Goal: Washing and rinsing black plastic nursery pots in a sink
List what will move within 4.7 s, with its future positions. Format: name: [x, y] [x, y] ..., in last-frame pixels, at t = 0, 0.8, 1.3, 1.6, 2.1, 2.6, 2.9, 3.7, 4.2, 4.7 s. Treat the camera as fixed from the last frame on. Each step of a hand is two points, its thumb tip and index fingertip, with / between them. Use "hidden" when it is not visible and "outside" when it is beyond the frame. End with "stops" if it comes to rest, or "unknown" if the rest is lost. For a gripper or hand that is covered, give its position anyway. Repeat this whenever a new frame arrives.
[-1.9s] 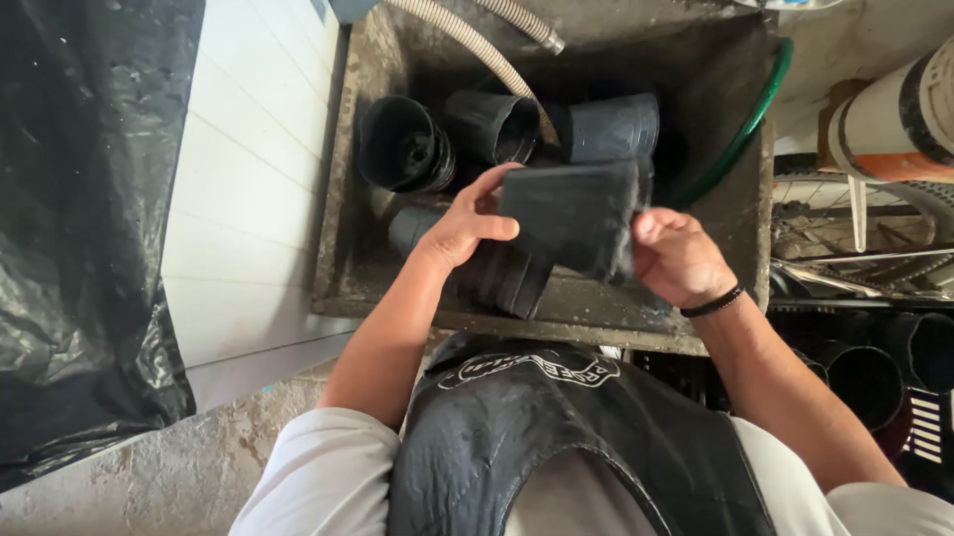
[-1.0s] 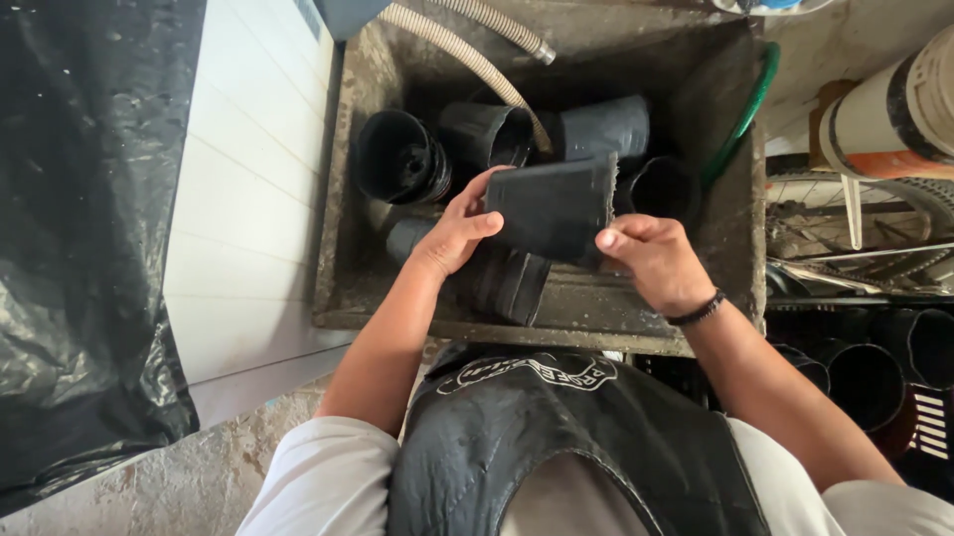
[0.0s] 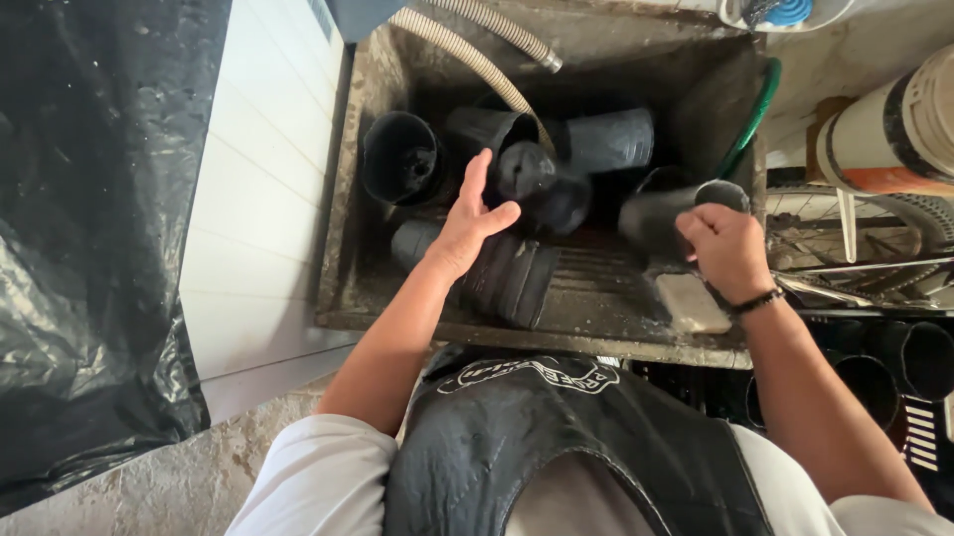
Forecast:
stack of black plastic pots: [492, 274] [498, 264] [551, 222] [618, 189] [657, 179] [637, 182] [620, 188] [587, 260] stops
grey pot with ragged rim: [678, 217] [662, 142] stops
black plastic pot: [543, 188] [593, 226] stops
blue-grey plastic pot: hidden hidden hidden [666, 160] [732, 144] [685, 155] [710, 121] [617, 158] [590, 185] [584, 184]
dark grey plastic pot: hidden hidden hidden hidden hidden hidden [743, 116] [654, 138] [617, 175] [633, 171]
left hand: [519, 206]/[487, 151] [498, 224]/[519, 204] [548, 280]/[568, 187] [599, 254]/[621, 138] [628, 240]/[667, 123] [649, 220]/[638, 114] [613, 221]/[605, 133] [541, 217]/[513, 162] [540, 220]/[519, 174] [538, 216]/[517, 180]
right hand: [679, 217]/[681, 225] [514, 293]/[516, 287] [540, 267]/[550, 249] [623, 210]/[650, 219] [669, 217]/[658, 196] [676, 172]/[673, 155] [747, 150]/[755, 118] [644, 166]/[636, 152] [623, 187]/[612, 176] [659, 173]/[656, 163]

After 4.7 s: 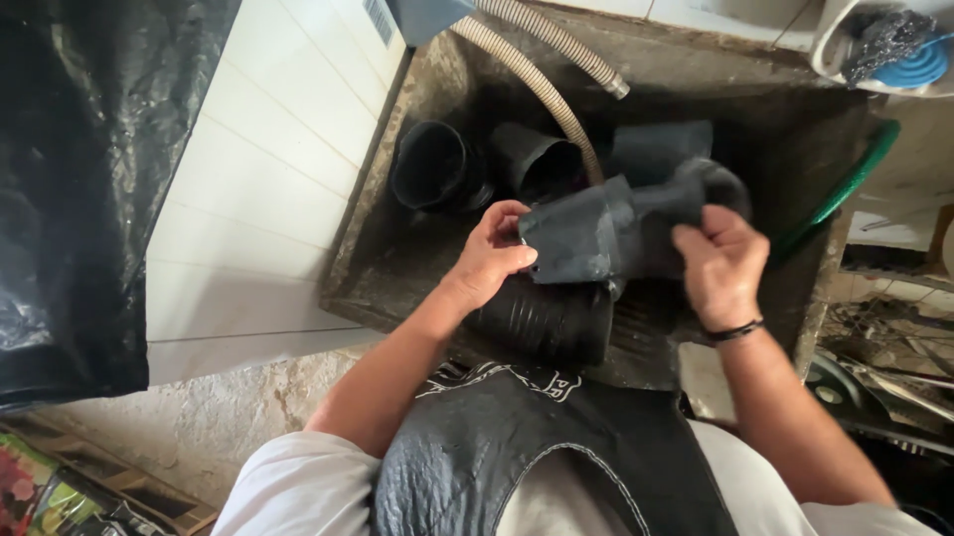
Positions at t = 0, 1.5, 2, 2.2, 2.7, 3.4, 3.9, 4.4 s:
blue-grey plastic pot: [575, 235] [581, 155] stops
dark grey plastic pot: [663, 226] [699, 127] stops
grey-green plastic pot: hidden hidden hidden hidden [668, 262] [670, 258] [754, 225] [721, 230]
purplish-grey plastic pot: hidden hidden hidden hidden hidden [654, 258] [652, 234] [658, 237]
black plastic pot: hidden [651, 276] [578, 261] [579, 258] [574, 255] [577, 254] [566, 238] [573, 245]
left hand: [536, 255]/[527, 212] [575, 294]/[577, 223] [530, 265]/[538, 213] [532, 263]/[537, 208] [530, 259]/[536, 208] [537, 263]/[538, 208] [522, 251]/[527, 204] [528, 257]/[534, 207]
right hand: [686, 236]/[685, 224] [700, 291]/[701, 283] [641, 260]/[635, 266] [644, 256]/[640, 257] [657, 284]/[648, 255] [635, 278]/[636, 267] [794, 249]/[809, 268] [647, 280]/[659, 292]

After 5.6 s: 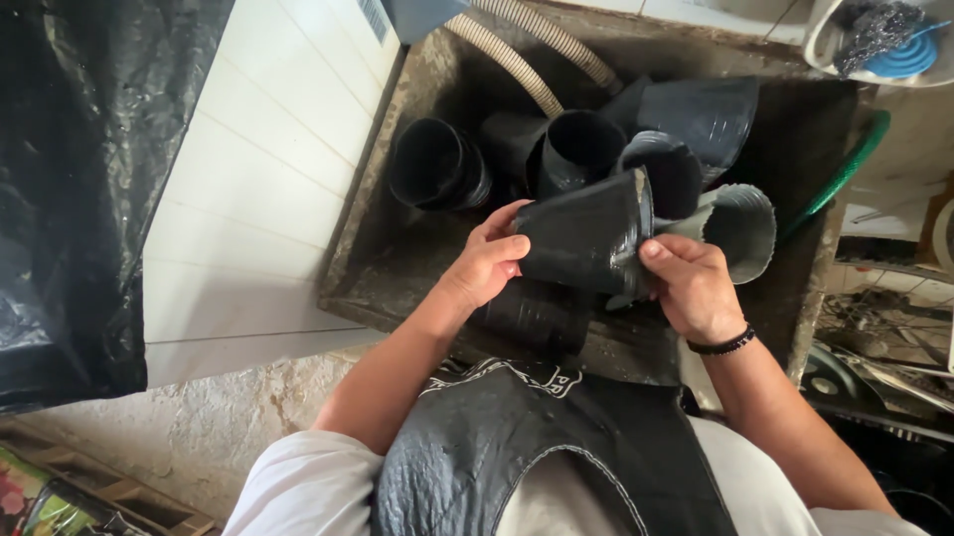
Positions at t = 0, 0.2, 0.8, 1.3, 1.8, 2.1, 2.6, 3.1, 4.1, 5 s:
stack of black plastic pots: [529, 313] [529, 313] [529, 313] [529, 313] [529, 313] [536, 295] [556, 299] [596, 263] [460, 267] [523, 258]
black pot with tan patch: [642, 223] [649, 219] [758, 156] [577, 74] stops
black plastic pot: [577, 234] [557, 218] [563, 207] [562, 182] [613, 36] stops
black plastic pot: hidden hidden hidden hidden hidden hidden [587, 302] [635, 241] [578, 266] [455, 184]
left hand: [527, 245]/[528, 205] [518, 233]/[514, 195] [509, 213]/[523, 199] [502, 199]/[524, 199] [529, 258]/[546, 220] [551, 281]/[570, 241] [546, 334]/[576, 256] [611, 317]/[623, 204] [460, 305]/[463, 220] [537, 304]/[561, 186]
right hand: [645, 247]/[641, 254] [666, 246]/[663, 248] [826, 169]/[830, 195] [576, 208]/[597, 189] [614, 230]/[646, 210] [571, 323]/[581, 313] [582, 306]/[579, 295] [640, 259]/[637, 249] [617, 293]/[642, 241] [570, 267]/[566, 257]

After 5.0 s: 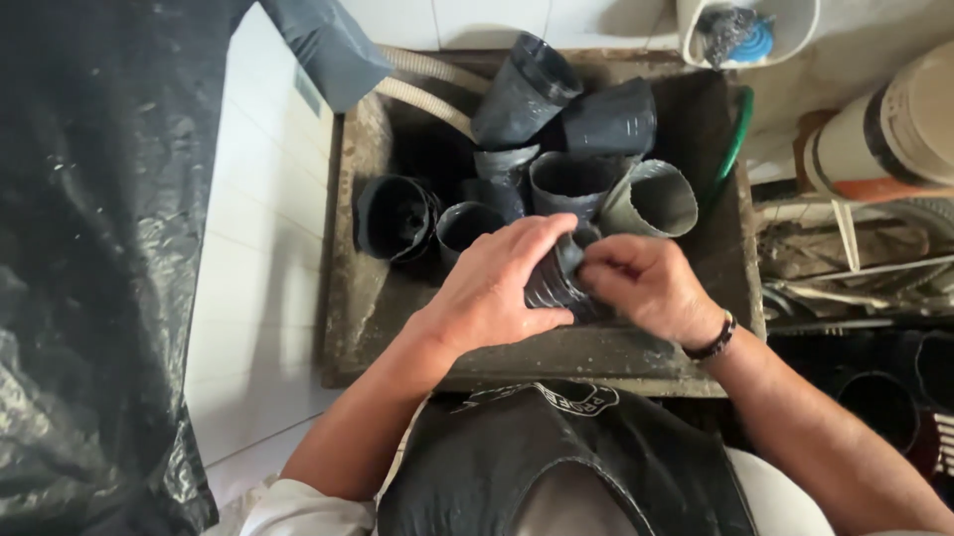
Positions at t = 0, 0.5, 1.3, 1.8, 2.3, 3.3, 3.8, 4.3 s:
stack of black plastic pots: [552, 280] [508, 284] [525, 292] [530, 290] [529, 285] [479, 294] [487, 310] [488, 333]
dark grey plastic pot: [581, 253] [629, 234] hidden hidden hidden [541, 281] stops
glossy black plastic pot: hidden hidden hidden hidden [522, 273] [600, 242] [576, 249] [527, 267]
black pot with tan patch: hidden hidden hidden hidden hidden [676, 202] [647, 218] [592, 255]
left hand: [577, 317]/[577, 210] [527, 317]/[514, 216] [549, 345]/[539, 210] [555, 343]/[547, 208] [555, 342]/[548, 207] [497, 310]/[487, 218] [511, 340]/[521, 244] [527, 308]/[506, 232]
right hand: [584, 277]/[578, 269] [661, 226]/[677, 236] [557, 283]/[559, 294] [565, 286]/[558, 292] [581, 296]/[564, 296] [665, 203]/[678, 221] [617, 241]/[643, 234] [596, 249]/[595, 252]

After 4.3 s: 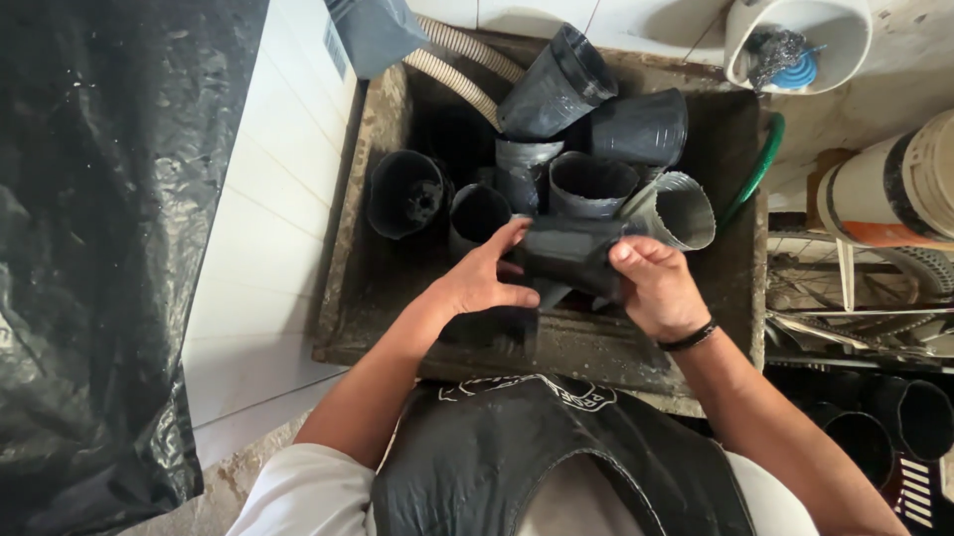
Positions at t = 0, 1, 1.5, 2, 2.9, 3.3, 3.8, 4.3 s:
stack of black plastic pots: [489, 328] [489, 328] [489, 328] [489, 328] [531, 300] [557, 277] [623, 215] [579, 178]
glossy black plastic pot: [569, 256] [539, 253] [521, 221] [548, 183] [558, 190] stops
black pot with tan patch: [617, 256] [595, 252] [644, 205] [726, 160] stops
black plastic pots, short stack: hidden hidden hidden hidden hidden hidden [665, 220] [722, 216]
left hand: [541, 302]/[528, 221] [512, 249]/[506, 213] [487, 229]/[479, 205] [507, 235]/[506, 223] [505, 332]/[526, 263] [544, 321]/[551, 235] [559, 270]/[551, 184] [523, 218]/[515, 159]
right hand: [618, 251]/[616, 254] [594, 266]/[586, 254] [702, 208]/[703, 220] [687, 315]/[714, 312] [813, 253]/[736, 304] [584, 308]/[577, 287] [672, 217]/[672, 217] [791, 199]/[792, 219]

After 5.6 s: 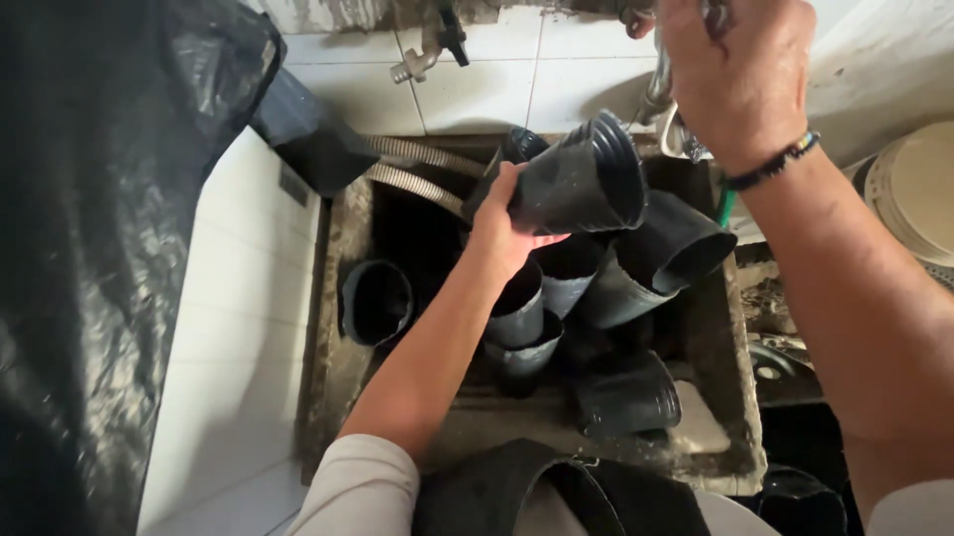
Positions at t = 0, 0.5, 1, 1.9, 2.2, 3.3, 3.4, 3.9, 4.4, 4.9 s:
stack of black plastic pots: [578, 179] [610, 147] [613, 145] [558, 84] [566, 85] [572, 100] [583, 88] stops
metal tap handle: [718, 15] [734, 21] [750, 28] stops
left hand: [507, 164]/[536, 168] [542, 145]/[568, 156] [538, 143]/[566, 148] [527, 91]/[537, 98] [543, 89]/[564, 109] [554, 90]/[568, 120] [554, 89]/[565, 107] [542, 101]/[560, 81] [551, 87]/[571, 108] [540, 89]/[554, 111]

